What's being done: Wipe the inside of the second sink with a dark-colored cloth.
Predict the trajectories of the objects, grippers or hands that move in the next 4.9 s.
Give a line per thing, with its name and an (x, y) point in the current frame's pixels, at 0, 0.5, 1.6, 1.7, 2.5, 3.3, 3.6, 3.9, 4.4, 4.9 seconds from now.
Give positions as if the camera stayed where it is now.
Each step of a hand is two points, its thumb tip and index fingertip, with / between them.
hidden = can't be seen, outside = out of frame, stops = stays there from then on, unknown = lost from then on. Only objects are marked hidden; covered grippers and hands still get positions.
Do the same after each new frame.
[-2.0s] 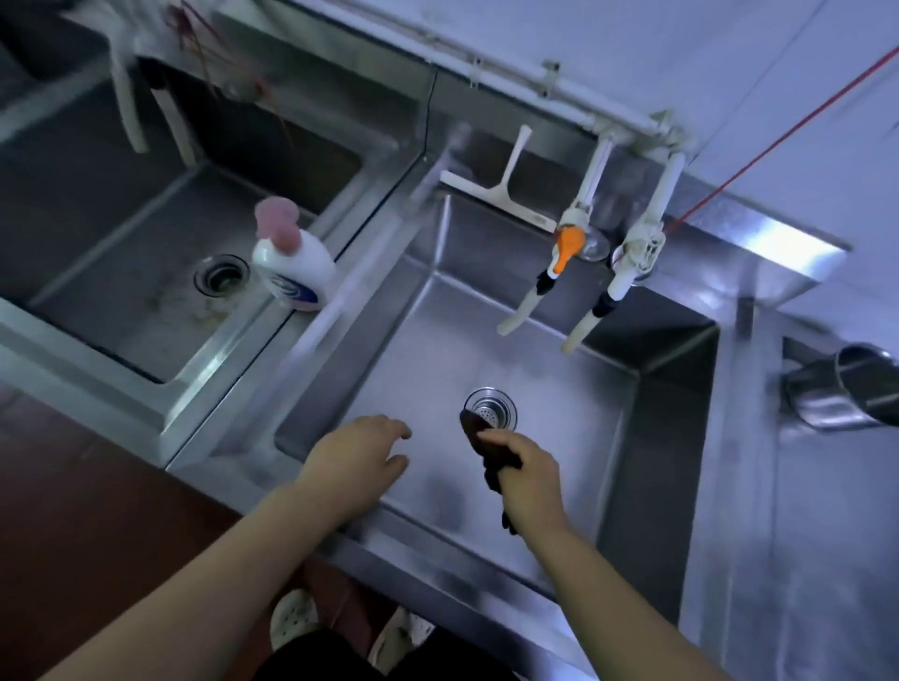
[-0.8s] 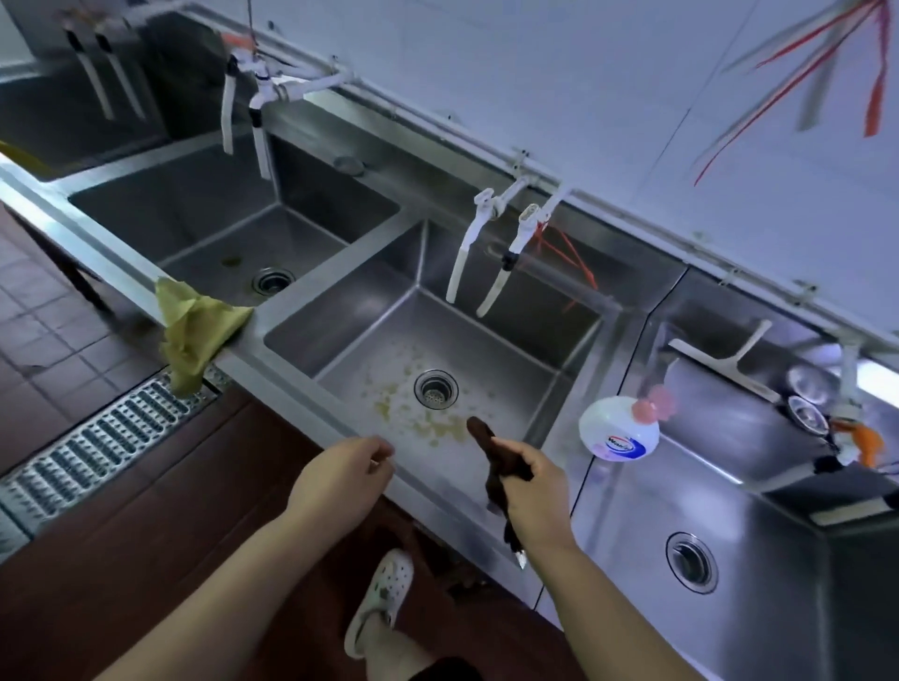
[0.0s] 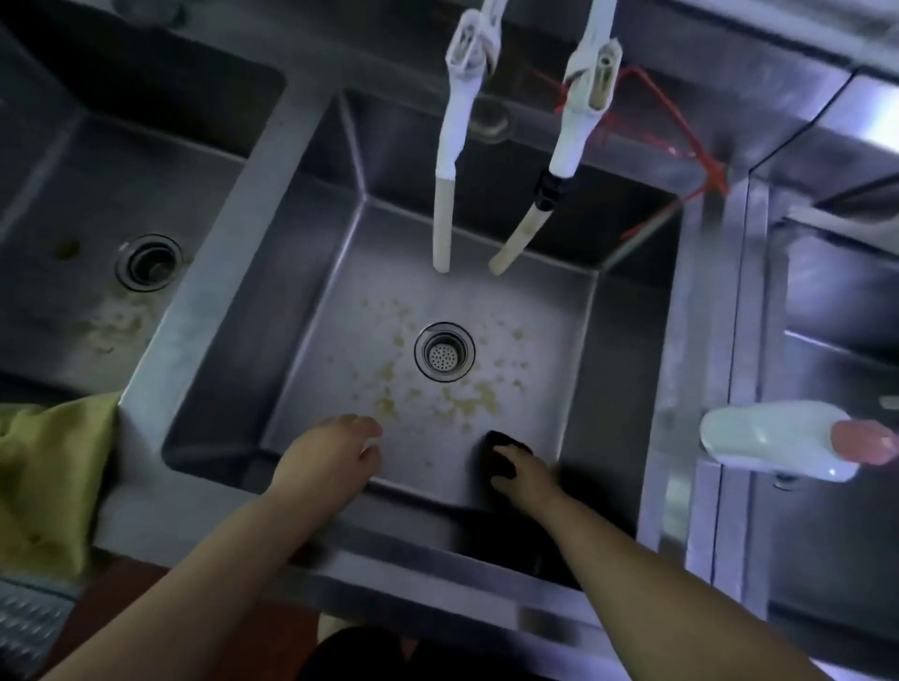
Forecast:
dark brown cloth: (500, 455) (514, 451) (507, 395) (493, 425) (547, 305) (517, 332) (511, 286) (455, 284) (543, 304) (491, 276)
left hand: (377, 438)/(380, 420) (386, 405)/(387, 395) (400, 399)/(405, 342) (402, 398)/(406, 341) (405, 382)/(419, 343) (402, 387)/(419, 342) (398, 390)/(417, 343) (399, 388)/(419, 343) (398, 402)/(417, 346) (377, 372)/(392, 323)
right hand: (493, 476)/(497, 443) (481, 462)/(501, 427) (473, 409)/(493, 371) (457, 441)/(476, 399) (509, 308)/(539, 280) (489, 346)/(498, 308) (479, 287)/(505, 258) (419, 296)/(442, 256) (513, 301)/(534, 275) (462, 269)/(494, 245)

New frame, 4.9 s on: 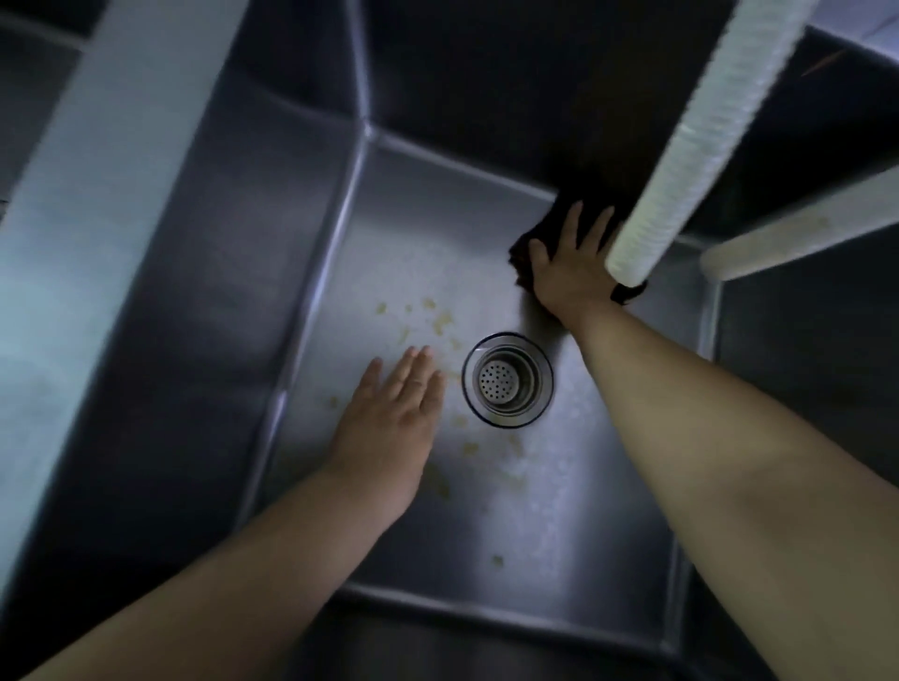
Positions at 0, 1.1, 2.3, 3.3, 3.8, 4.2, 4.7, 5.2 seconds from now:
dark brown cloth: (576, 257) (472, 209) (403, 221) (523, 510) (468, 403) (520, 363) (573, 454) (505, 390)
left hand: (422, 434)/(444, 349) (357, 406)/(358, 342) (342, 407)/(337, 385) (447, 573)/(501, 500) (416, 469)/(432, 385) (424, 459)/(434, 377) (438, 467)/(455, 392) (432, 434)/(475, 370)
right hand: (532, 247)/(581, 208) (433, 230)/(441, 172) (363, 257)/(359, 200) (518, 559)/(516, 475) (445, 428)/(445, 367) (528, 380)/(532, 326) (601, 463)/(601, 436) (516, 418)/(521, 410)

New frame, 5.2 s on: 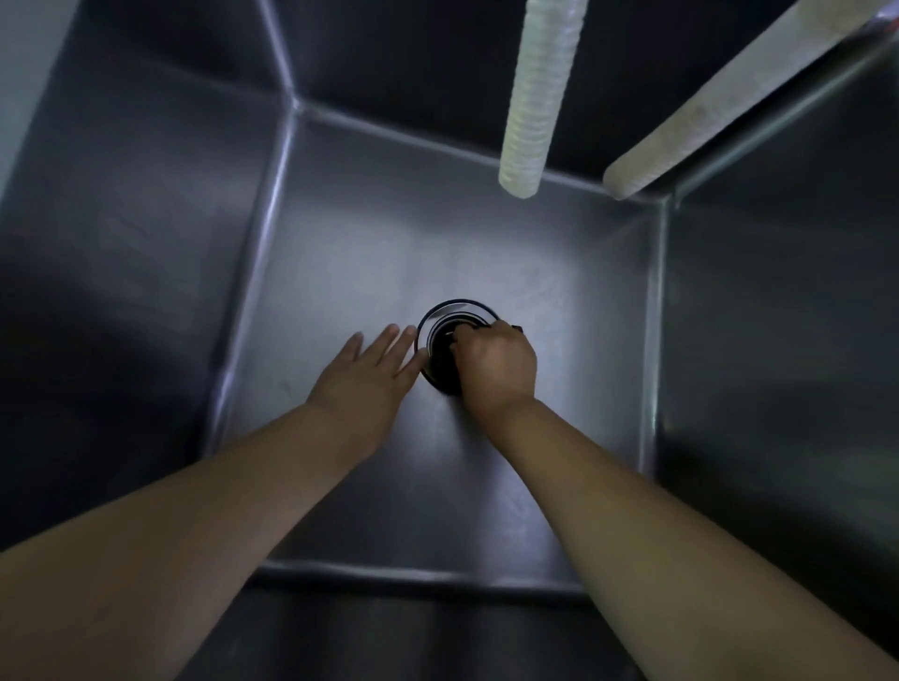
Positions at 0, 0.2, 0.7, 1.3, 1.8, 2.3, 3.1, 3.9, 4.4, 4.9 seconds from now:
dark brown cloth: (457, 354) (463, 342) (464, 334) (473, 338) (526, 321) (472, 339) (491, 453) (569, 284) (500, 452) (351, 312)
left hand: (385, 404)/(424, 336) (382, 398)/(425, 334) (381, 398)/(425, 332) (383, 418)/(442, 329) (379, 425)/(446, 339) (376, 424)/(440, 339) (375, 418)/(442, 329) (380, 402)/(421, 321) (297, 473)/(287, 376) (224, 512)/(217, 461)
right hand: (470, 381)/(474, 371) (426, 347)/(443, 353) (450, 359)/(445, 358) (461, 365)/(448, 353) (550, 331)/(528, 305) (436, 371)/(448, 355) (463, 487)/(477, 461) (526, 301)/(559, 245) (467, 503)/(485, 431) (312, 359)/(318, 279)

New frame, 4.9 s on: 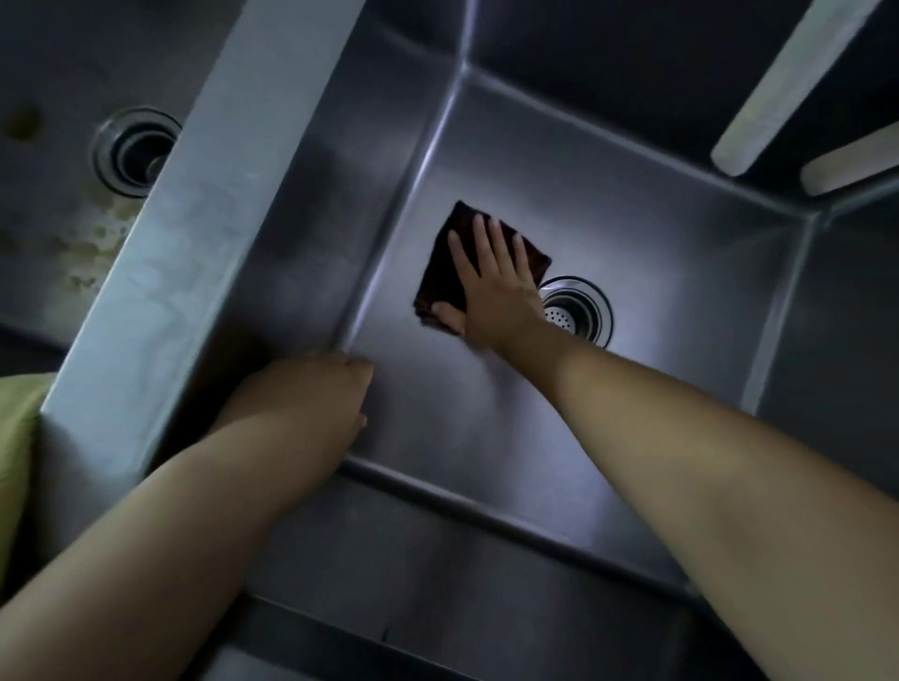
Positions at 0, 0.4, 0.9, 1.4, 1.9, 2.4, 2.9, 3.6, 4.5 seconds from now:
dark brown cloth: (478, 270) (423, 323) (623, 489) (411, 408) (423, 452) (602, 495) (487, 367) (534, 474) (661, 350)
left hand: (370, 405)/(364, 365) (356, 401)/(357, 373) (354, 397)/(355, 371) (341, 370)/(355, 330) (335, 365)/(359, 326) (340, 368)/(354, 345) (349, 384)/(359, 355) (395, 420)/(407, 364) (448, 434)/(473, 350)
right hand: (436, 304)/(455, 234) (397, 371)/(386, 301) (595, 531)/(586, 447) (384, 460)/(370, 385) (425, 484)/(390, 456) (619, 558)/(572, 494) (466, 412)/(447, 348) (528, 525)/(499, 461) (603, 354)/(662, 317)

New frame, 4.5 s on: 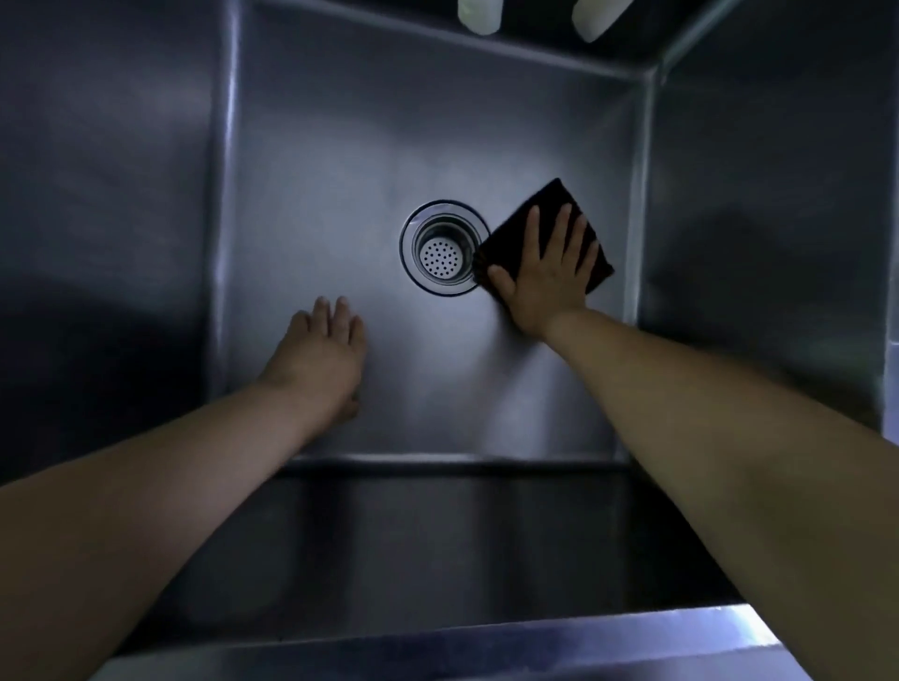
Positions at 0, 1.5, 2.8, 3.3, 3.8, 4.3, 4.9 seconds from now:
dark brown cloth: (542, 250) (359, 120) (535, 294) (560, 111) (589, 261) (559, 401) (544, 279)
left hand: (357, 399)/(356, 307) (342, 379)/(350, 299) (350, 402)/(360, 301) (350, 396)/(358, 297) (350, 396)/(360, 303) (348, 378)/(358, 303) (348, 365)/(356, 298)
right hand: (490, 270)/(536, 216) (322, 157)/(319, 88) (502, 338)/(503, 266) (516, 127)/(543, 67) (544, 281)/(584, 225) (505, 391)/(584, 374) (477, 289)/(543, 239)

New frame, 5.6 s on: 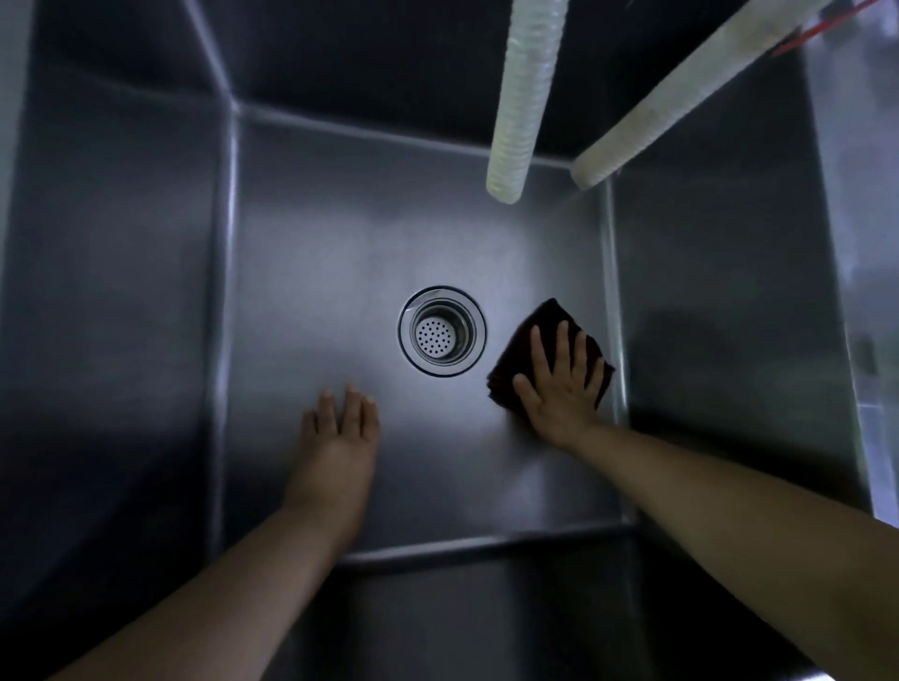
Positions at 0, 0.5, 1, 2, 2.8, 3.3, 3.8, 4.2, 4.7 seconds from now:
dark brown cloth: (551, 365) (466, 224) (339, 334) (503, 212) (345, 290) (530, 340) (354, 339) (301, 326) (505, 422)
left hand: (357, 465)/(364, 388) (371, 440)/(357, 393) (272, 406)/(245, 373) (294, 383)/(266, 369) (275, 383)/(258, 352) (275, 379)/(247, 334) (185, 479)/(208, 421) (172, 566)/(175, 521) (211, 566)/(192, 556)
right hand: (512, 375)/(538, 327) (430, 245)/(440, 190) (323, 386)/(278, 331) (476, 235)/(482, 187) (310, 338)/(301, 268) (504, 365)/(504, 314) (355, 385)/(314, 330) (281, 376)/(248, 313) (502, 471)/(470, 422)

